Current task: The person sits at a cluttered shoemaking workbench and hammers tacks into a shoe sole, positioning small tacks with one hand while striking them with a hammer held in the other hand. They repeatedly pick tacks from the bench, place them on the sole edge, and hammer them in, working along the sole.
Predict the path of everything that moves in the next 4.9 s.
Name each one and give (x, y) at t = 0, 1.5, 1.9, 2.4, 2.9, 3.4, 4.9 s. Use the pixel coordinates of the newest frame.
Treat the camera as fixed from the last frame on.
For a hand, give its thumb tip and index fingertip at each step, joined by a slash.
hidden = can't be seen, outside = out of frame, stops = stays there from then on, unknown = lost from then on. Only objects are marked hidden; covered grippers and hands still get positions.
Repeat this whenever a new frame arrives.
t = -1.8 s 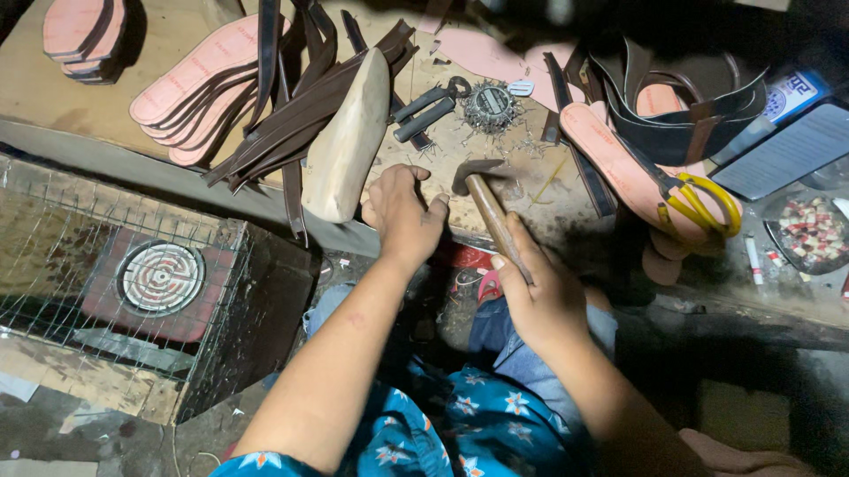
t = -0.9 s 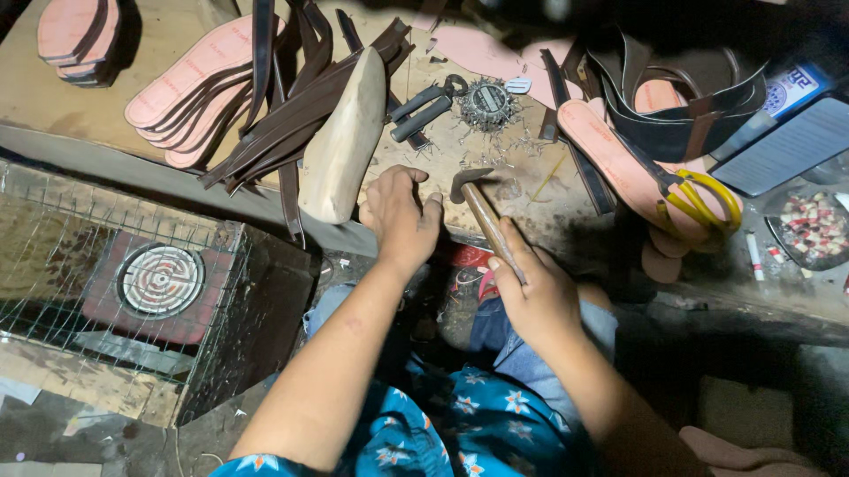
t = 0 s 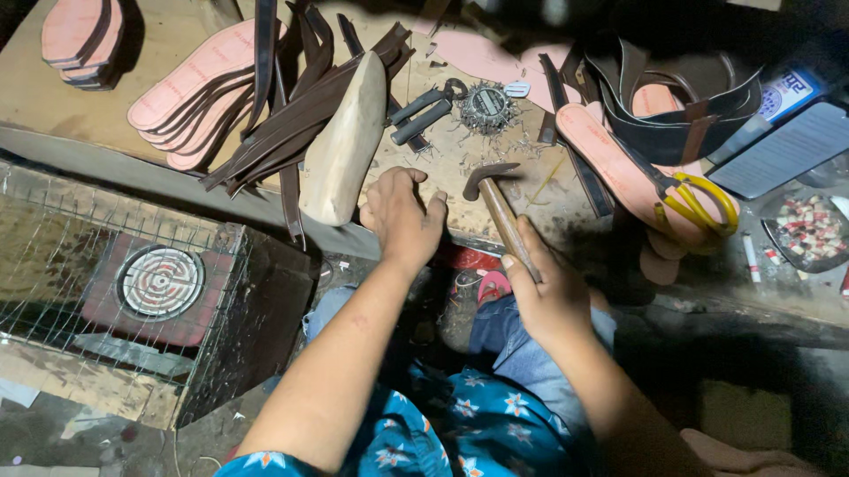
wooden-handled cobbler's hammer: (501, 215) (578, 171) stops
left hand: (440, 198)/(421, 179) (420, 164)/(416, 161) (460, 173)/(468, 158) (469, 169)/(474, 167) (478, 98)/(480, 98) (447, 172)/(447, 166) (479, 176)/(494, 164)
right hand: (507, 261)/(522, 220) (570, 215)/(584, 192) (568, 218)/(580, 193) (566, 219)/(574, 199) (565, 220)/(572, 203) stops

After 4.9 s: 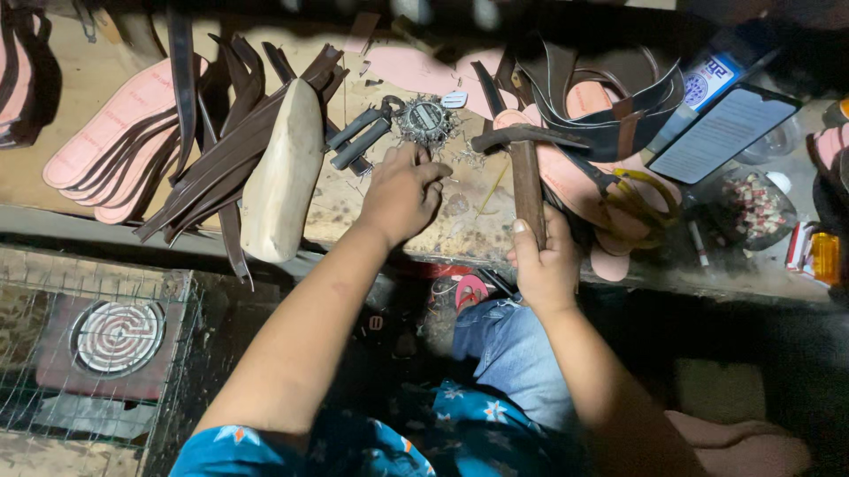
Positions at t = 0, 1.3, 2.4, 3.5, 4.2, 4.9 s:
wooden-handled cobbler's hammer: (527, 179) (527, 178) (490, 248) (476, 258) (474, 246) (469, 246)
left hand: (430, 189)/(443, 176) (415, 210)/(415, 200) (421, 235)/(417, 233) (415, 234)/(394, 213) stops
right hand: (519, 225)/(528, 209) (520, 221)/(526, 209) (492, 292)/(494, 270) (480, 306)/(497, 265) (479, 298)/(494, 254) (480, 303)/(498, 257)

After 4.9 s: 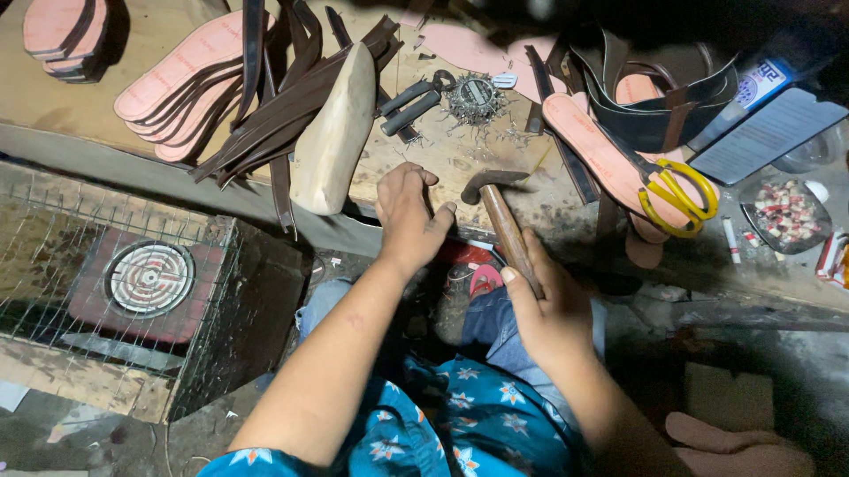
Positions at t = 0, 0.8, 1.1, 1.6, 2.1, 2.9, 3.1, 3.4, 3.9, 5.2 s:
wooden-handled cobbler's hammer: (504, 221) (496, 226) (498, 226) (496, 229) (507, 228) (492, 234) (520, 220) (512, 223) (500, 225) (534, 165)
left hand: (450, 212)/(431, 181) (449, 213)/(431, 180) (440, 209)/(430, 179) (445, 209)/(431, 178) (450, 208)/(430, 179) (442, 210)/(435, 184) (448, 212)/(443, 199) (449, 209)/(441, 196) (449, 212)/(439, 195) (448, 212)/(450, 205)
right hand: (509, 276)/(531, 235) (505, 275)/(521, 234) (503, 278)/(522, 235) (503, 277)/(518, 236) (510, 277)/(529, 238) (502, 280)/(516, 240) (521, 267)/(542, 230) (518, 272)/(536, 233) (509, 274)/(525, 234) (539, 208)/(551, 178)

